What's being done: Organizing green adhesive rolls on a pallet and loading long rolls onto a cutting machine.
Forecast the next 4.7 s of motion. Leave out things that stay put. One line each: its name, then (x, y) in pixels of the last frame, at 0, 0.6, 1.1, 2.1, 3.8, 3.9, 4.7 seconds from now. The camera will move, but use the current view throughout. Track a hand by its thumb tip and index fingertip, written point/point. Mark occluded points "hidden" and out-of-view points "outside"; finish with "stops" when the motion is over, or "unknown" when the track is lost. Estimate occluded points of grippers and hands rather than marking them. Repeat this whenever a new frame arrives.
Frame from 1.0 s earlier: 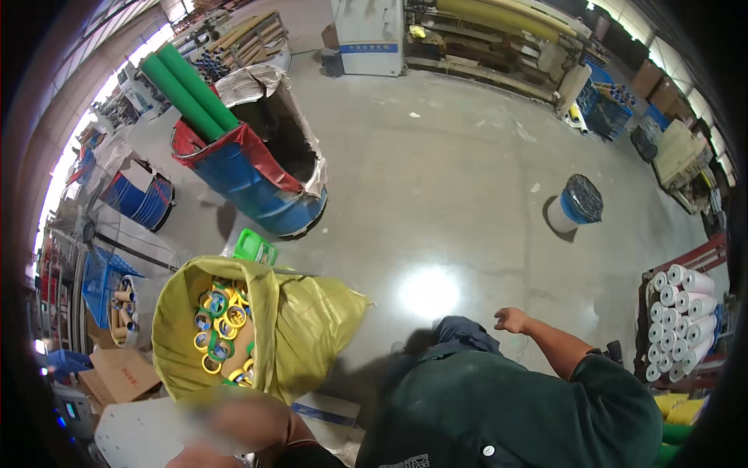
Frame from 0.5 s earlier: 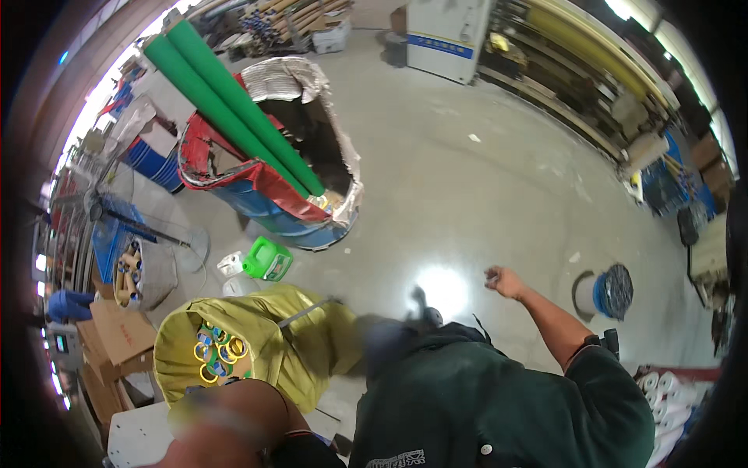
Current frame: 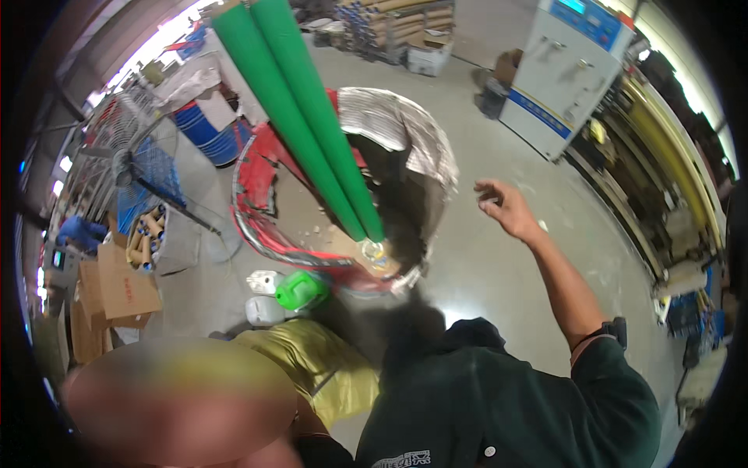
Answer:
long green adhesive roll: (324, 123) (304, 81) (337, 92) outside outside outside outside
right hand: (479, 208)/(475, 185) (301, 88)/(308, 64) (348, 93)/(340, 75) (373, 293)/(386, 294) outside outside outside

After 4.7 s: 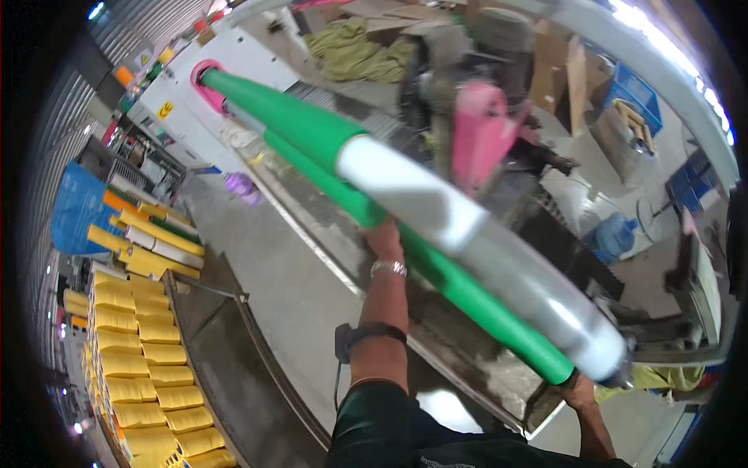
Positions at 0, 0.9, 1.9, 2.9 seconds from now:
long green adhesive roll: (411, 249) (277, 173) (205, 116) (205, 116)
left hand: (387, 212)/(376, 214) (274, 158)/(269, 156) outside outside
right hand: (547, 394)/(560, 368) (364, 257)/(385, 246) (327, 318)/(353, 318) (322, 370)/(332, 372)

